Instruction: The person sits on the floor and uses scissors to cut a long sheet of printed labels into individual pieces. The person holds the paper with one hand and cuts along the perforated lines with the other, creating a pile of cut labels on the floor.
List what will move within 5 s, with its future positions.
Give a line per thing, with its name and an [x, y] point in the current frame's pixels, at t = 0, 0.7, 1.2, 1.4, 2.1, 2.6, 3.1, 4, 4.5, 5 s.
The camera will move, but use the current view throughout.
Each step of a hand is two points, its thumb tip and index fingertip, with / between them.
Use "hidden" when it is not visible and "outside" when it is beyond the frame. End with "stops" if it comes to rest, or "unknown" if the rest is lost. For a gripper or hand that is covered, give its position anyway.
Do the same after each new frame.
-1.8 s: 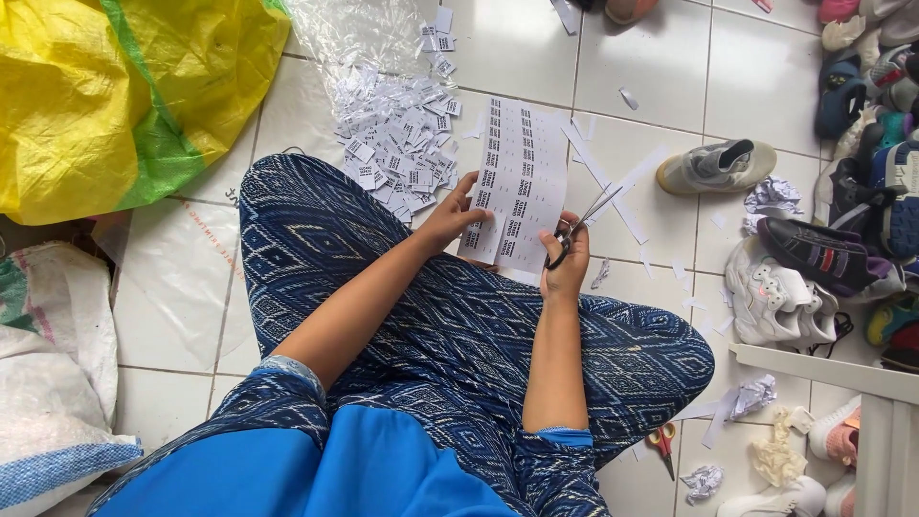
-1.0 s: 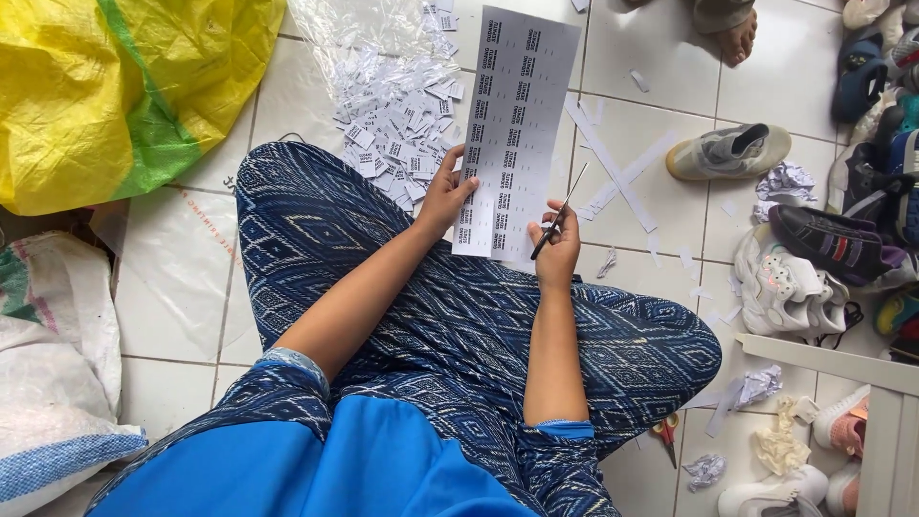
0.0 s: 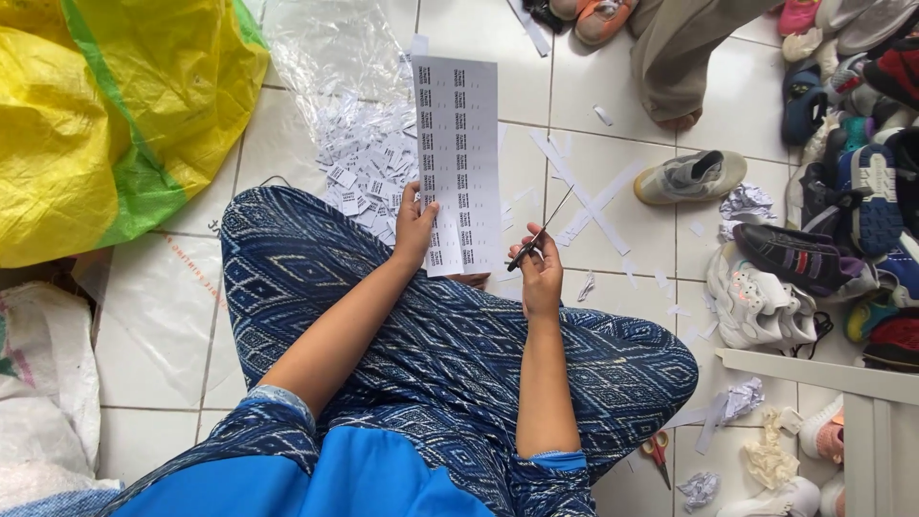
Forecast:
printed label sheet: [459, 165] [459, 180] stops
black-handled scissors: [540, 236] [869, 444] outside outside [741, 384] [548, 250] [557, 249] stops
right hand: [514, 247]/[530, 227] outside outside outside [674, 434]/[684, 408] [521, 280]/[526, 238] [528, 261]/[545, 239] [535, 262]/[549, 247] stops

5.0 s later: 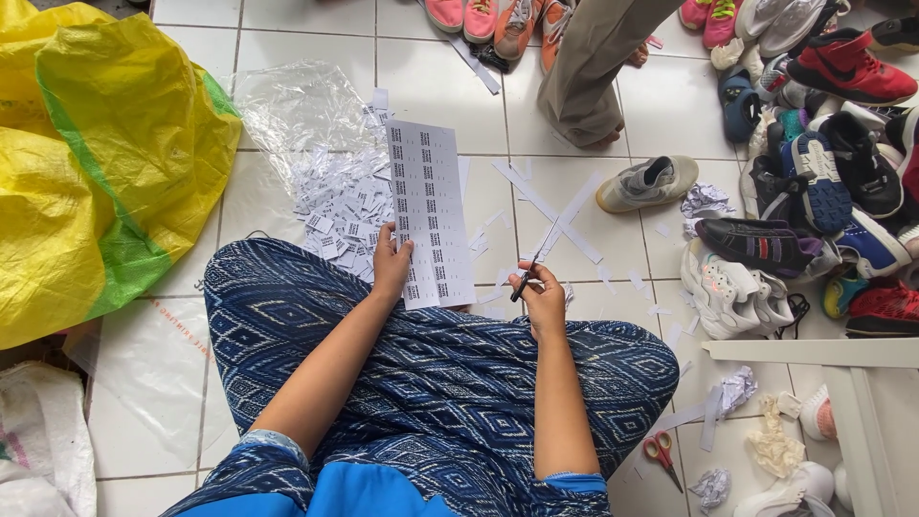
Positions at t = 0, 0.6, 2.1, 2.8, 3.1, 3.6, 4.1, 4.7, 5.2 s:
printed label sheet: [428, 214] [425, 213] [428, 201] [447, 181] [442, 171] [444, 173] [453, 180] [458, 195] [411, 192]
black-handled scissors: [533, 264] [797, 362] [591, 259] [486, 283] [475, 281] stops
left hand: [409, 244]/[403, 224] [405, 241]/[399, 229] [409, 234]/[403, 214] [428, 220]/[422, 202] [420, 217]/[416, 201] [419, 219]/[416, 205] [423, 226]/[422, 214] [442, 235]/[437, 224] [399, 229]/[391, 223]
right hand: [508, 276]/[520, 263] [770, 456]/[805, 277] [546, 308]/[550, 275] [465, 302]/[472, 292] [460, 298]/[462, 298] [460, 298]/[454, 300] [461, 290]/[458, 292] [466, 280]/[467, 284] [460, 298]/[466, 298]

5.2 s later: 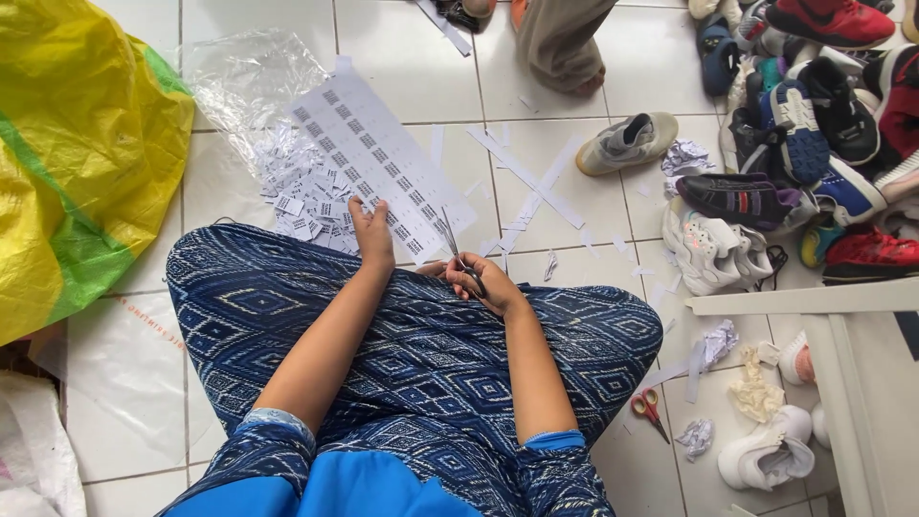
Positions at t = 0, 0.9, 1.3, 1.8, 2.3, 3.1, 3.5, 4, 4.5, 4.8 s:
printed label sheet: [383, 165] [380, 176] [372, 177] [369, 176] [370, 176] [372, 194] [373, 199] [374, 197] [384, 195] [386, 194]
right hand: [442, 272]/[447, 271] [457, 269]/[463, 247] [455, 273]/[461, 255] [459, 259]/[463, 254] [457, 269]/[454, 256] [462, 256]/[475, 250] [457, 257]/[468, 249] [461, 250]/[475, 245] stops

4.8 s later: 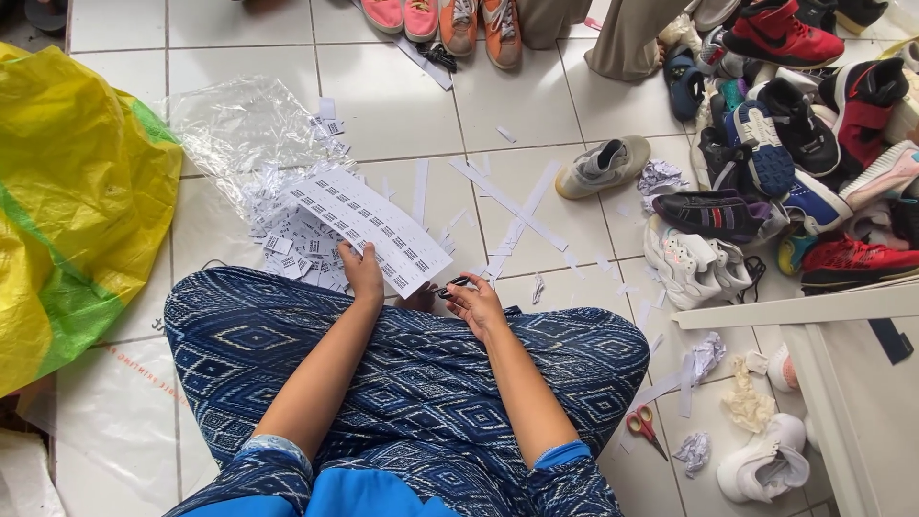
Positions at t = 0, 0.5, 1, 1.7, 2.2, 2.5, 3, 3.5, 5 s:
black-handled scissors: [449, 287] [448, 290] [439, 288] [428, 300] stops
right hand: [447, 287]/[462, 274] [443, 294]/[456, 276] [450, 288]/[453, 271] [428, 303]/[434, 291] [418, 311]/[422, 308] [419, 316]/[422, 311] [422, 311]/[424, 307] [422, 304]/[424, 305] [426, 294]/[424, 300]

